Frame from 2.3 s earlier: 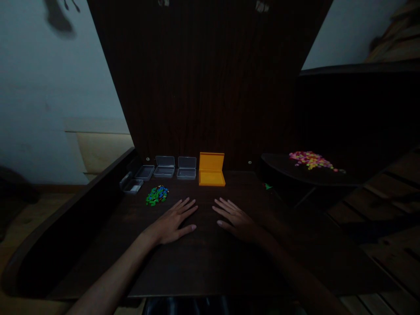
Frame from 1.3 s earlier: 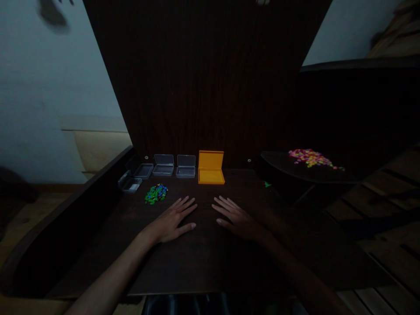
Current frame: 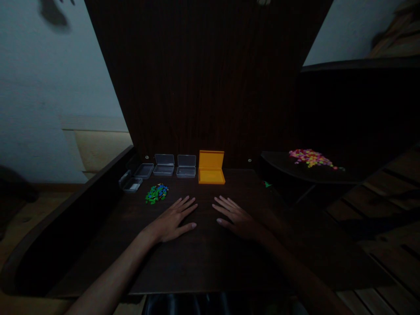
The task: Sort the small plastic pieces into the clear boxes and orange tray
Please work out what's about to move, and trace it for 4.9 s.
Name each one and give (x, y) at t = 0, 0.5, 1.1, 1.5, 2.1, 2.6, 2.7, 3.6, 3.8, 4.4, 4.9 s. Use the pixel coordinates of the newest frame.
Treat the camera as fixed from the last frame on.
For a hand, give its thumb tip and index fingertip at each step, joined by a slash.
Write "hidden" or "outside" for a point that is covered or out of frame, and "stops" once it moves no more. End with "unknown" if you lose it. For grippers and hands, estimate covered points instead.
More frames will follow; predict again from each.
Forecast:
pile of green and blue plastic pieces: (157, 193) (157, 193) (158, 191) (160, 192) (161, 192) (171, 197) (174, 200) (194, 216) (199, 220) (205, 226) (209, 230)
left hand: (195, 227)/(200, 205) (194, 223)/(199, 203) (168, 191)/(164, 181) (169, 195)/(164, 180) (171, 194)/(167, 182) (181, 199)/(178, 187) (185, 201)/(182, 189) (205, 222)/(205, 203) (210, 227)/(211, 207) (216, 235)/(218, 212) (221, 238)/(224, 213)

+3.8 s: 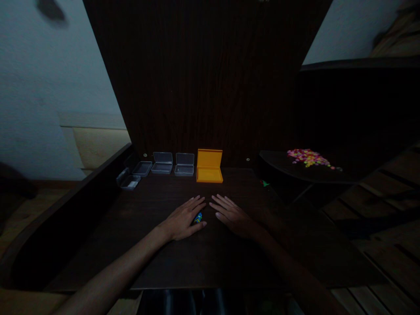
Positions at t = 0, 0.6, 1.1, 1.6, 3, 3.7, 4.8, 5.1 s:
pile of green and blue plastic pieces: (196, 218) (202, 224) (206, 227) (210, 229) (210, 231) (202, 223) stops
left hand: (206, 225)/(208, 205) (213, 233)/(215, 210) (217, 235)/(221, 211) (223, 242)/(226, 214) (224, 251)/(228, 210) (189, 191)/(195, 189) (198, 187)/(200, 183) (198, 188)/(198, 187)
right hand: (216, 216)/(208, 204) (216, 205)/(209, 197) (219, 199)/(209, 199) (219, 198)/(210, 199) (219, 199)/(210, 200) (221, 189)/(215, 193) (219, 167)/(218, 168) (219, 168)/(219, 170)

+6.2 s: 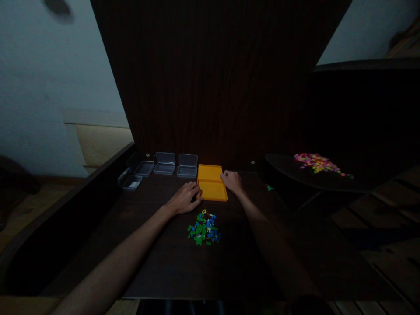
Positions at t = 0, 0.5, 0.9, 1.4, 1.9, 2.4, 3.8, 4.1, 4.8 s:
left hand: (201, 198)/(198, 199) (202, 199)/(198, 198) (202, 198)/(200, 193) (195, 203)/(198, 204) (196, 213)/(200, 212) stops
right hand: (223, 175)/(222, 180) (222, 175)/(222, 180) (224, 174)/(224, 179) (228, 189)/(232, 198) (215, 221)/(207, 211) (211, 218)/(202, 213) (211, 219)/(207, 217) (213, 216)/(205, 212) (211, 219)/(206, 216)

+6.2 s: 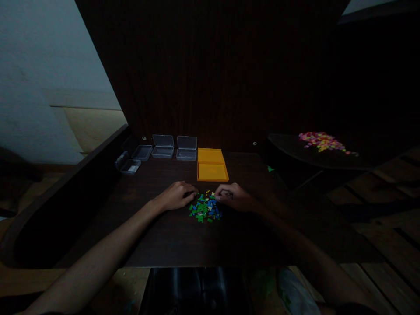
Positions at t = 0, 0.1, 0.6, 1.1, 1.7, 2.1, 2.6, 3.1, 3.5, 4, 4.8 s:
small green plastic piece: hidden hidden (214, 188) (213, 187) (213, 170) stops
left hand: (196, 194)/(199, 196) (196, 195)/(199, 196) (201, 198)/(205, 198) (202, 197)/(205, 198) (202, 196)/(203, 198) (199, 189)/(201, 190) (196, 186)/(196, 188) (194, 186)/(194, 188) (193, 185)/(194, 188) (191, 181)/(191, 186) (190, 186)/(194, 188)
right hand: (216, 198)/(217, 200) (216, 195)/(217, 197) (217, 188)/(217, 190) (217, 186)/(216, 189) (218, 168)/(216, 171) (215, 168)/(215, 171) (215, 170)/(213, 171) (215, 169)/(213, 171) (214, 168)/(210, 169) (208, 198)/(205, 200) (211, 197)/(207, 201)

